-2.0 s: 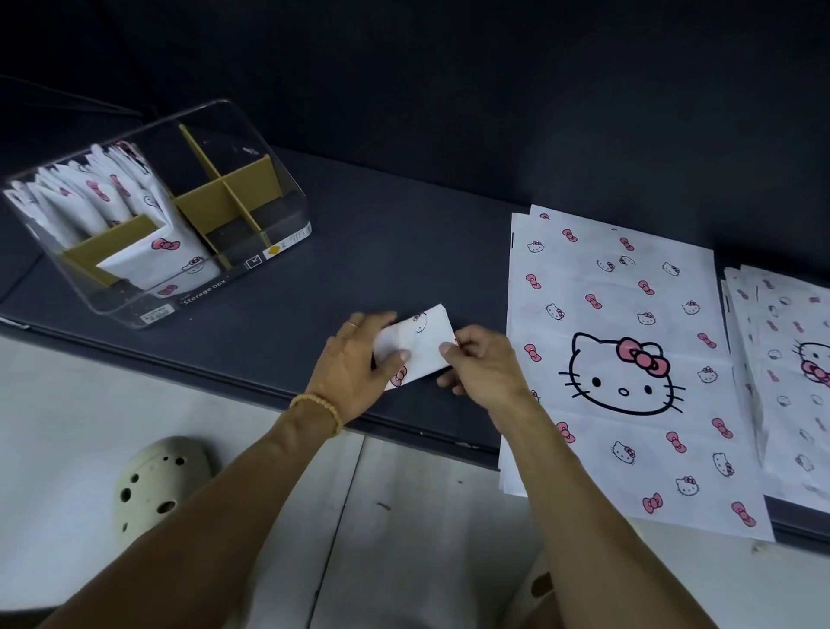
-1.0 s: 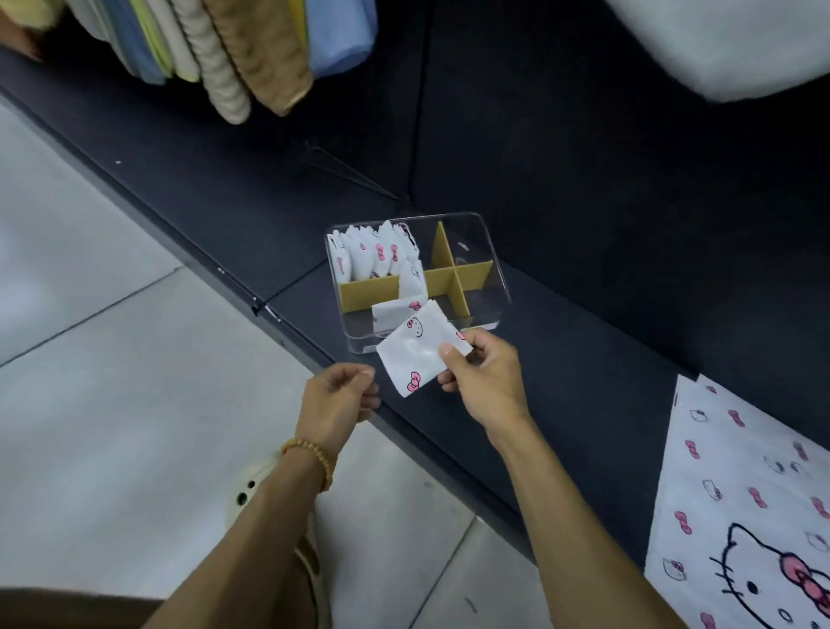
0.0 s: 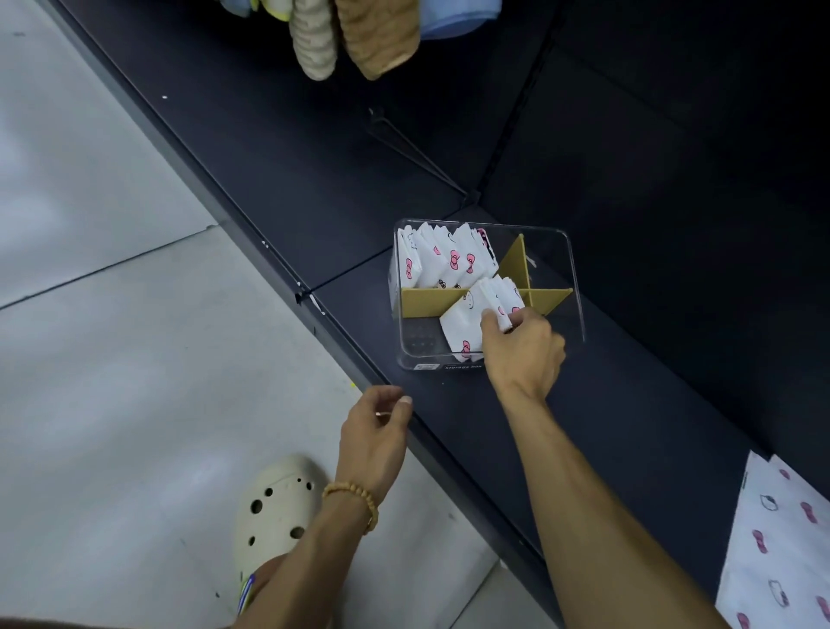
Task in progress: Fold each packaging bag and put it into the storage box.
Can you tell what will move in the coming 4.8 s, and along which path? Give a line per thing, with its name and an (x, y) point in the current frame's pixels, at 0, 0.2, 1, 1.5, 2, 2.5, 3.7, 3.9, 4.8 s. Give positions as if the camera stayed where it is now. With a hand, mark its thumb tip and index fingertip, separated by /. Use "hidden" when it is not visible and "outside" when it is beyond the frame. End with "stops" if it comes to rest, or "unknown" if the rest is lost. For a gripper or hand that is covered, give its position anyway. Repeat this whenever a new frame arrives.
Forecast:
white Hello Kitty packaging bag: (472, 322) (463, 325) (446, 342) stops
white Hello Kitty packaging bag: (785, 564) (785, 564) (785, 564) (785, 564) outside outside (681, 604) (668, 593) (654, 579)
left hand: (401, 393)/(404, 388) (410, 398)/(412, 391) (608, 568)/(622, 568) outside outside outside (569, 524)/(551, 490) (564, 528)/(551, 488) (617, 612)/(606, 553)
right hand: (496, 311)/(506, 321) (496, 306)/(508, 317) (788, 595)/(786, 582) outside outside outside outside outside outside/(646, 595)

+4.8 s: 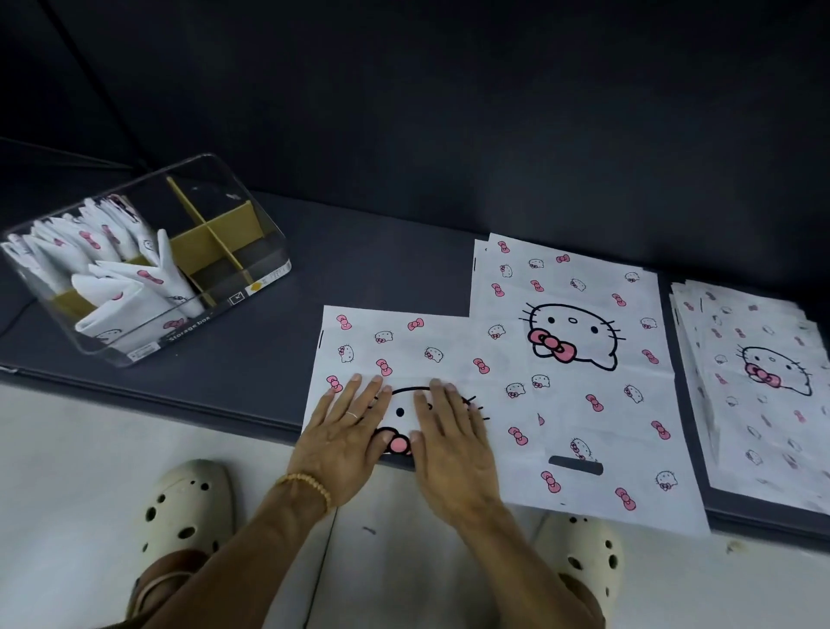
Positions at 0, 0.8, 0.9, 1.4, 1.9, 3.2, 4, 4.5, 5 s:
white Hello Kitty packaging bag: (412, 385) (418, 374) (419, 368) (417, 372) (420, 376) (419, 375) (399, 367) (400, 361) (407, 371)
left hand: (387, 428)/(383, 392) (397, 428)/(405, 397) (383, 400)/(394, 391) (331, 366)/(327, 373) (333, 365)/(311, 343) (381, 379)/(372, 340) (350, 439)/(340, 419) (377, 401)/(373, 407) (374, 399)/(363, 377)
right hand: (417, 432)/(422, 399) (486, 427)/(484, 428) (495, 414)/(494, 407) (518, 364)/(521, 381) (519, 361)/(523, 366) (487, 384)/(494, 355) (407, 407)/(403, 401) (436, 384)/(438, 395) (437, 385)/(443, 377)

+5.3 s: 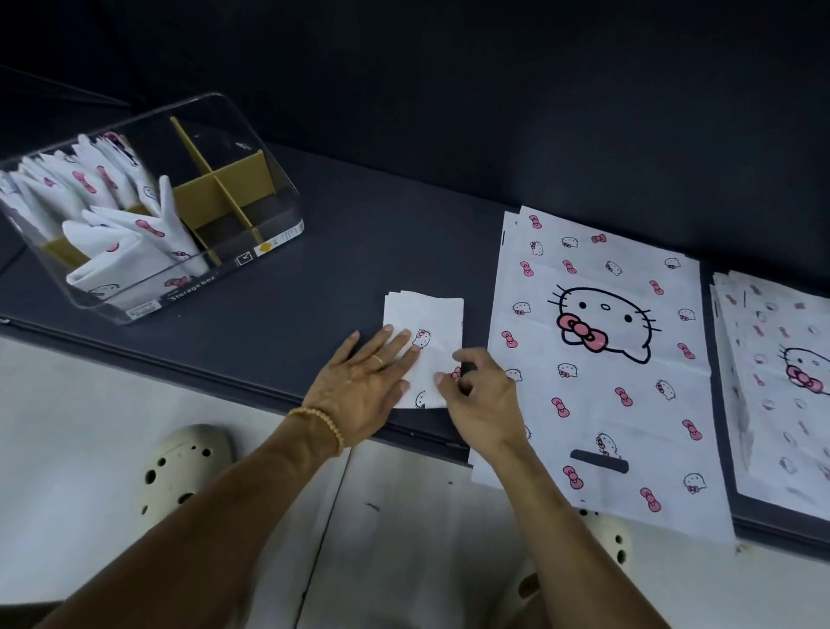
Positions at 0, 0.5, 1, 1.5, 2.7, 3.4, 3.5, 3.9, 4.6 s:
white Hello Kitty packaging bag: (424, 349) (423, 346) (425, 348) (424, 345) (424, 340) (419, 337) (423, 337) (423, 334) (348, 344)
left hand: (401, 377)/(417, 338) (406, 382)/(412, 333) (410, 381)/(416, 340) (410, 401)/(401, 361) (401, 358)/(405, 329) (400, 350)/(400, 308) (401, 352)/(400, 308) (402, 353)/(400, 311) (327, 333)/(333, 342)
right hand: (442, 371)/(451, 359) (420, 378)/(428, 330) (435, 417)/(440, 400) (448, 402)/(448, 391) (450, 305)/(463, 316) (434, 360)/(444, 315) (446, 353)/(458, 315) (452, 334)/(457, 343) (372, 333)/(362, 342)

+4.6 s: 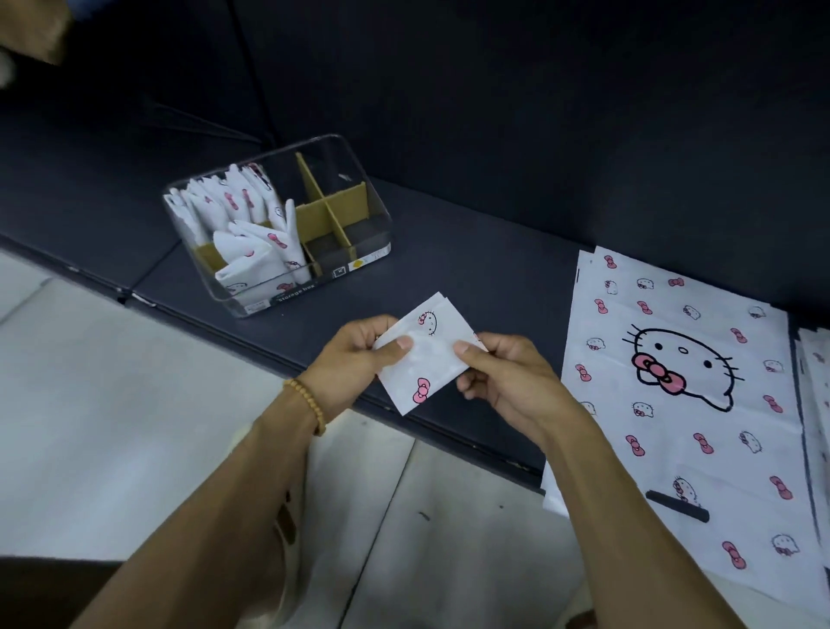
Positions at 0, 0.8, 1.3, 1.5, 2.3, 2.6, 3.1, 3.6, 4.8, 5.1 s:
white Hello Kitty packaging bag: (425, 353) (253, 243) (250, 253) (251, 256) (227, 279) stops
white Hello Kitty packaging bag: (682, 399) (682, 399) (682, 399) (682, 399) (682, 399) (682, 399) (682, 399) (662, 393) (449, 327) (500, 344)
left hand: (411, 340)/(416, 349) (176, 332)/(181, 323) (202, 329)/(205, 321) (207, 330)/(211, 323) (390, 386)/(396, 377) (516, 427)/(525, 417) (589, 498)/(583, 440) (569, 450)/(580, 444) (380, 322)/(380, 331) (406, 351)/(410, 368)
right hand: (450, 344)/(440, 351) (275, 231)/(276, 240) (259, 241)/(266, 243) (255, 243)/(268, 242) (489, 306)/(489, 302) (724, 437)/(712, 434) (733, 546)/(774, 547) (758, 520)/(754, 518) (580, 372)/(575, 366) (608, 351)/(594, 361)

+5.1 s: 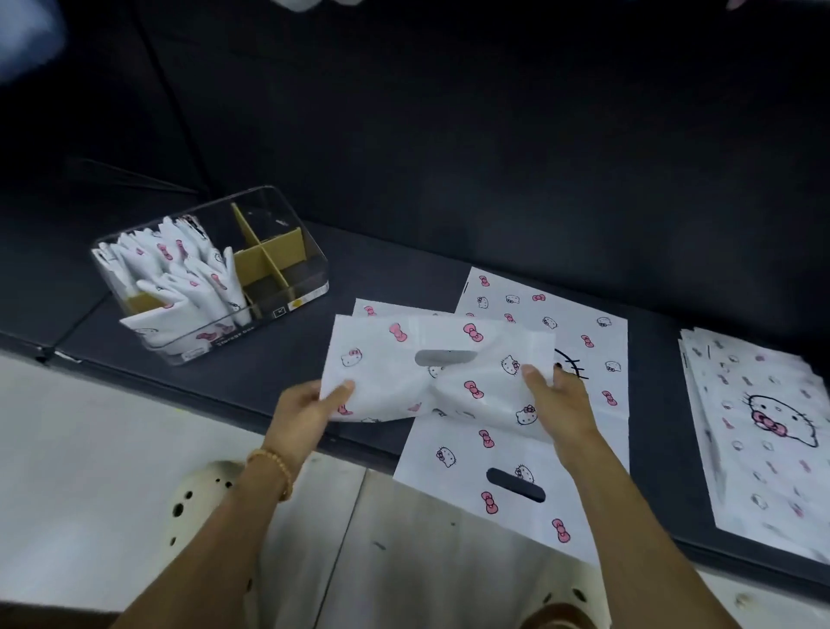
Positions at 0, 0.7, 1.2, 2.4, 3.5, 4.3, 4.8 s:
white Hello Kitty packaging bag: (438, 367) (445, 377) (441, 383) (441, 380) (437, 388) (442, 381) (436, 381)
left hand: (349, 381)/(352, 396) (366, 369)/(354, 367) (386, 406)/(390, 394) (408, 422)/(414, 401) (361, 375)/(361, 379) (404, 371)/(397, 342) (402, 377)/(399, 337)
right hand: (526, 363)/(516, 374) (527, 407)/(534, 406) (529, 405)/(535, 407) (506, 478)/(500, 454) (532, 393)/(555, 409) (531, 389)/(538, 402) (427, 378)/(436, 347)

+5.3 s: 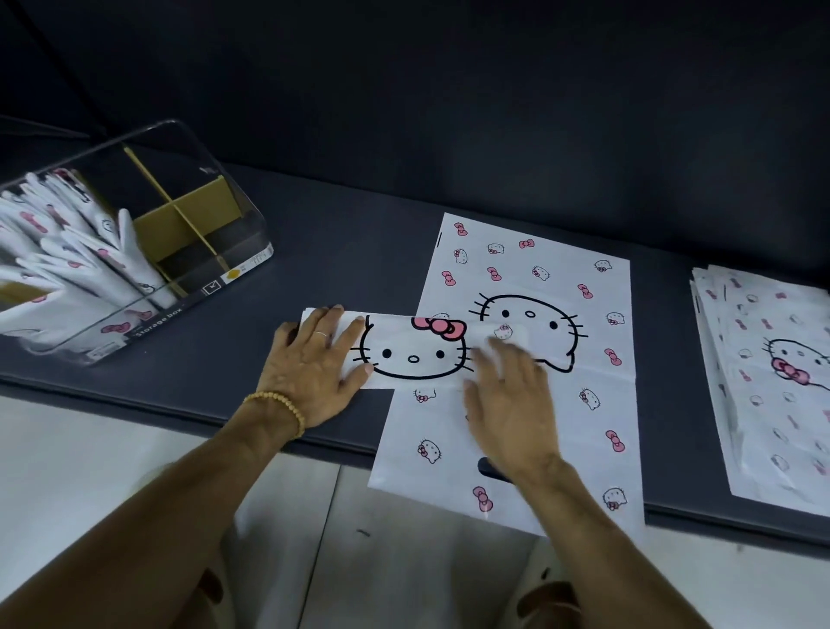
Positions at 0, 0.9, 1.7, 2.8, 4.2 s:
white Hello Kitty packaging bag: (415, 351) (375, 371) (367, 361) (362, 366) (370, 344)
left hand: (363, 364)/(353, 321) (350, 445)/(350, 383) (342, 390)/(333, 412) (352, 398)/(349, 345) (339, 337)/(327, 350)
right hand: (474, 388)/(481, 355) (404, 409)/(405, 438) (410, 342)/(414, 357) (410, 401)/(393, 364) (387, 336)/(399, 344)

